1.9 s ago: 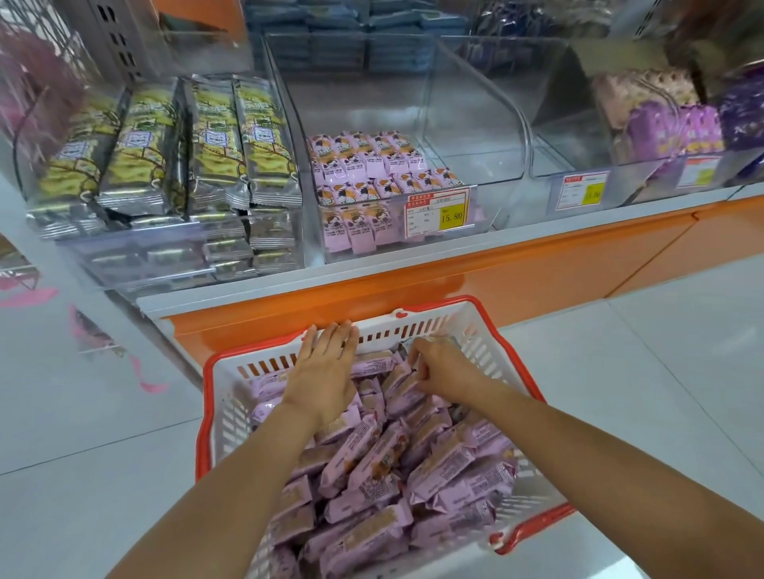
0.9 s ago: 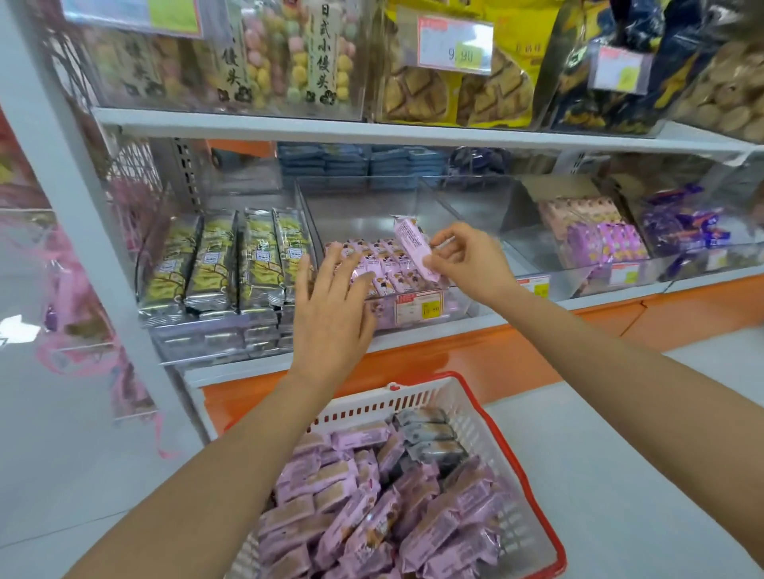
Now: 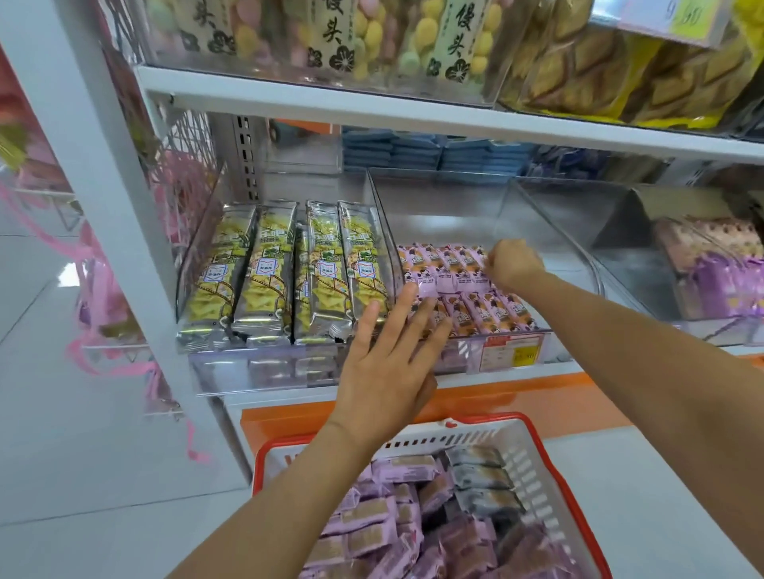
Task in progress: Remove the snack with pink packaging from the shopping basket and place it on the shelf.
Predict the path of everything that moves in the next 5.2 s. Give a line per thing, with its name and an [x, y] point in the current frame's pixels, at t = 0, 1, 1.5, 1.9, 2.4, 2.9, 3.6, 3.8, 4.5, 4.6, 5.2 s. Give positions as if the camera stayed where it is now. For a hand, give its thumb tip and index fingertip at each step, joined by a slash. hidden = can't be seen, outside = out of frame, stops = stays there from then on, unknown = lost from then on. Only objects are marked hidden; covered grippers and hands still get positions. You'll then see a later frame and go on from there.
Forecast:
pink snack packet: [436, 491] [436, 491] [436, 495] [439, 467] [494, 393] [502, 267] [486, 255] [484, 253] [492, 259] stops
left hand: [423, 362]/[436, 315] [370, 492]/[387, 431] [370, 499]/[375, 431] [408, 476]/[406, 440] [495, 403]/[485, 383] [424, 358]/[420, 320] [409, 361]/[419, 316] [410, 361]/[421, 309] [380, 475]/[378, 423] [373, 480]/[381, 428] [362, 483]/[371, 432]
right hand: [495, 265]/[497, 274] [461, 446]/[453, 438] [445, 495]/[438, 460] [451, 461]/[456, 443] [505, 455]/[517, 405] [524, 274]/[521, 268] [498, 260]/[499, 258] [494, 256]/[495, 252] [441, 459]/[445, 450] [437, 467]/[438, 451] [421, 477]/[419, 467]

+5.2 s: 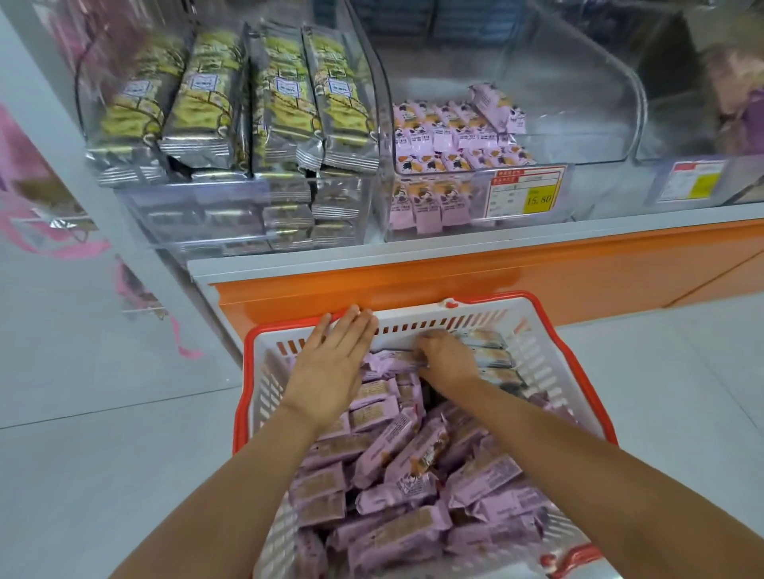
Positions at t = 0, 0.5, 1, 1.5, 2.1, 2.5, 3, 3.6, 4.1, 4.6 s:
pink snack packet: [395, 361] [403, 359] [486, 254] [525, 80] [477, 102] [475, 99] [486, 109] stops
pink snack packet: [386, 445] [386, 445] [386, 445] [386, 445] [386, 445] [386, 445] [386, 445] [383, 449] [405, 387] [485, 241]
left hand: [360, 365]/[366, 315] [382, 357]/[383, 329] [483, 273]/[486, 268] [423, 196]/[425, 146] [400, 212]/[413, 160] [401, 209]/[413, 163] [365, 344]/[387, 302] [343, 371]/[346, 318] [397, 357]/[403, 332] [486, 226]/[474, 217]
right hand: [421, 362]/[420, 353] [420, 361]/[418, 345] [510, 300]/[536, 253] [537, 111]/[561, 93] [484, 109]/[492, 108] [476, 97]/[483, 87] [438, 237]/[438, 239] [403, 412]/[433, 422] [422, 350]/[432, 340] [511, 279]/[524, 243]

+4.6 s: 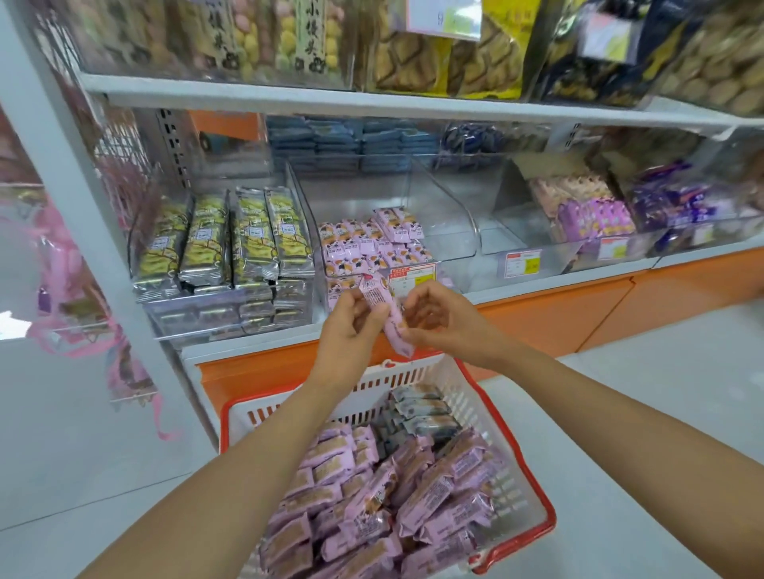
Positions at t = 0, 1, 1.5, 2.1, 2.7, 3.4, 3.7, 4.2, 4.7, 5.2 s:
pink snack packet: [387, 313] [377, 226] stops
pink snack packet: [334, 467] [334, 467] [334, 467] [334, 467] [334, 471] [372, 347] [381, 280] [364, 221] [359, 228] [363, 228]
left hand: [383, 304]/[378, 299] [329, 293]/[331, 267] [328, 300]/[334, 252] [306, 434]/[306, 376] [297, 444]/[302, 386] [365, 339]/[371, 338] [365, 276]/[365, 270] [328, 297]/[328, 267] [326, 295]/[328, 266] [325, 340]/[330, 305]
right hand: [402, 335]/[408, 312] [384, 223]/[382, 233] [371, 219]/[370, 215] [357, 395]/[360, 391] [341, 468]/[342, 451] [383, 349]/[395, 314] [399, 307]/[405, 286] [376, 224]/[379, 220] [367, 232]/[372, 238] [351, 249]/[350, 251]

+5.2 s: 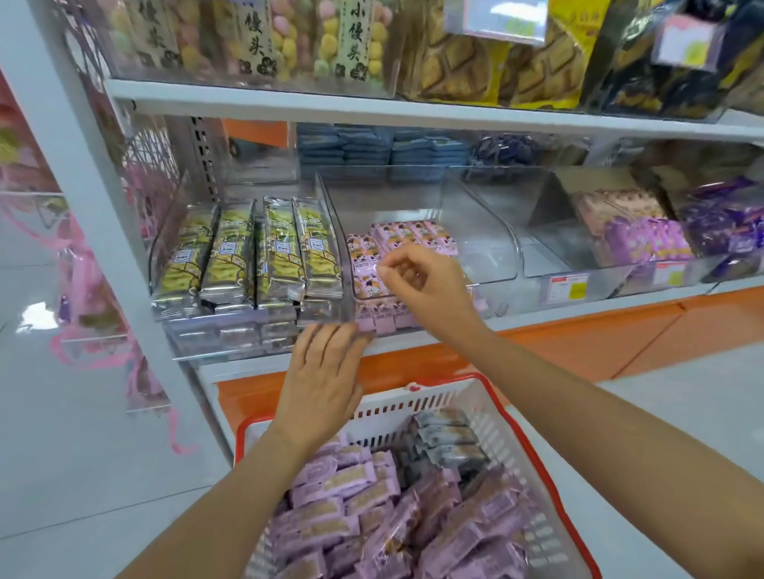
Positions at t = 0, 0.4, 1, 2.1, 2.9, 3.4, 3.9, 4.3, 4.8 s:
pink snack packet: [338, 482] [338, 482] [342, 478] [411, 242] [372, 244] stops
pink snack packet: [371, 497] [371, 497] [371, 497] [371, 497] [371, 497] [371, 497] [371, 497] [368, 492] [377, 416]
left hand: [350, 367]/[357, 328] [306, 480]/[310, 417] [315, 451]/[318, 398] [360, 315]/[357, 272] [352, 321]/[352, 286] [344, 379]/[349, 338] [294, 492]/[300, 423] [312, 458]/[312, 401] [375, 417]/[382, 396]
right hand: [384, 270]/[382, 272] [368, 432]/[367, 423] [362, 476]/[357, 453] [425, 254]/[432, 243] [371, 245]/[378, 250] [374, 287]/[369, 289] [368, 457]/[369, 442] [382, 491]/[378, 477] [378, 408]/[379, 383]

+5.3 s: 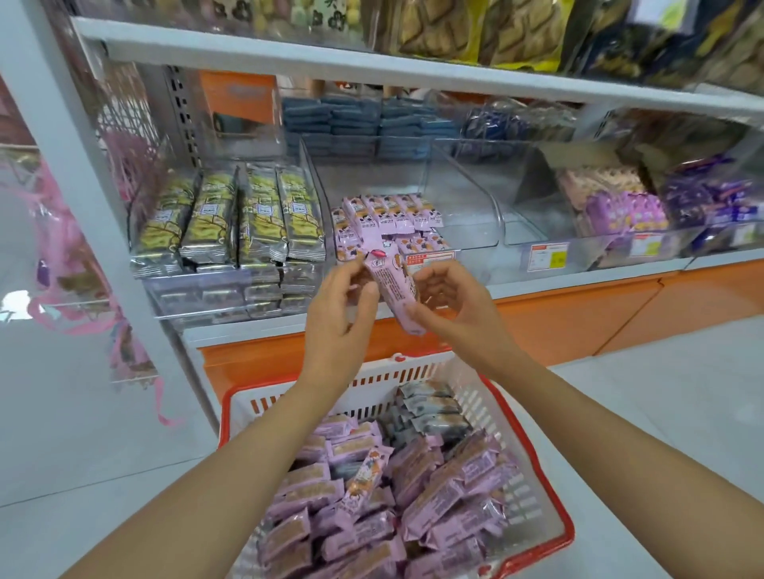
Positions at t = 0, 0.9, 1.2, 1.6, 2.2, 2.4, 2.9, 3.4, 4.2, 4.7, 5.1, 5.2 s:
pink snack packet: [393, 286] [342, 207] [345, 215] stops
pink snack packet: [363, 481] [363, 481] [363, 481] [363, 481] [362, 478] [364, 476] [371, 390] [404, 296] [340, 202] [339, 204] [335, 212] [335, 212]
left hand: [375, 282]/[378, 271] [322, 280]/[326, 229] [324, 281]/[326, 229] [333, 327]/[337, 286] [294, 446]/[304, 381] [310, 416]/[315, 364] [376, 366]/[379, 387] [395, 299]/[399, 297] [322, 285]/[324, 228] [317, 284]/[323, 230] [331, 305]/[335, 253] [334, 334]/[335, 297]
right hand: [406, 305]/[415, 280] [348, 207]/[348, 213] [343, 205]/[347, 208] [364, 230]/[363, 240] [378, 464]/[362, 443] [374, 472]/[369, 454] [393, 376]/[377, 348] [418, 331]/[424, 290] [337, 213]/[338, 204] [337, 213]/[328, 222] [358, 205]/[344, 202] [367, 235]/[356, 236]

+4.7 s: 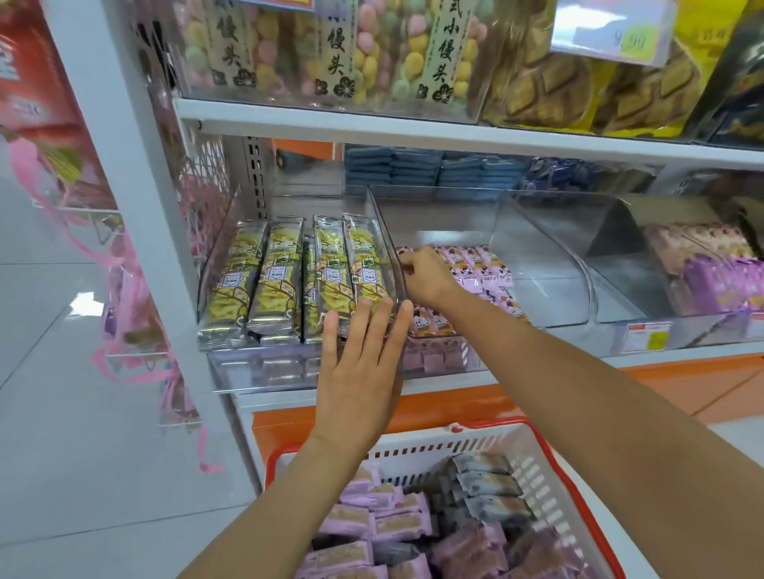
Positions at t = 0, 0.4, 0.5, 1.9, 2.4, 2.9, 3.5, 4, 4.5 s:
pink snack packet: [400, 524] [400, 524] [400, 524] [420, 475] [500, 379] [522, 293] [513, 305] [520, 310] [520, 310]
left hand: [382, 359]/[394, 300] [398, 386]/[406, 329] [397, 418]/[401, 373] [409, 464]/[413, 437] [498, 373]/[493, 372] [428, 392]/[446, 323] [421, 393]/[447, 324] [373, 483]/[393, 439] [364, 487]/[376, 435]
right hand: [402, 270]/[391, 278] [437, 279]/[422, 274] [447, 316]/[434, 315] [426, 462]/[428, 442] [517, 427]/[526, 392] [536, 300]/[540, 298] [530, 306]/[534, 309] [440, 447]/[434, 444] [412, 508]/[413, 491]

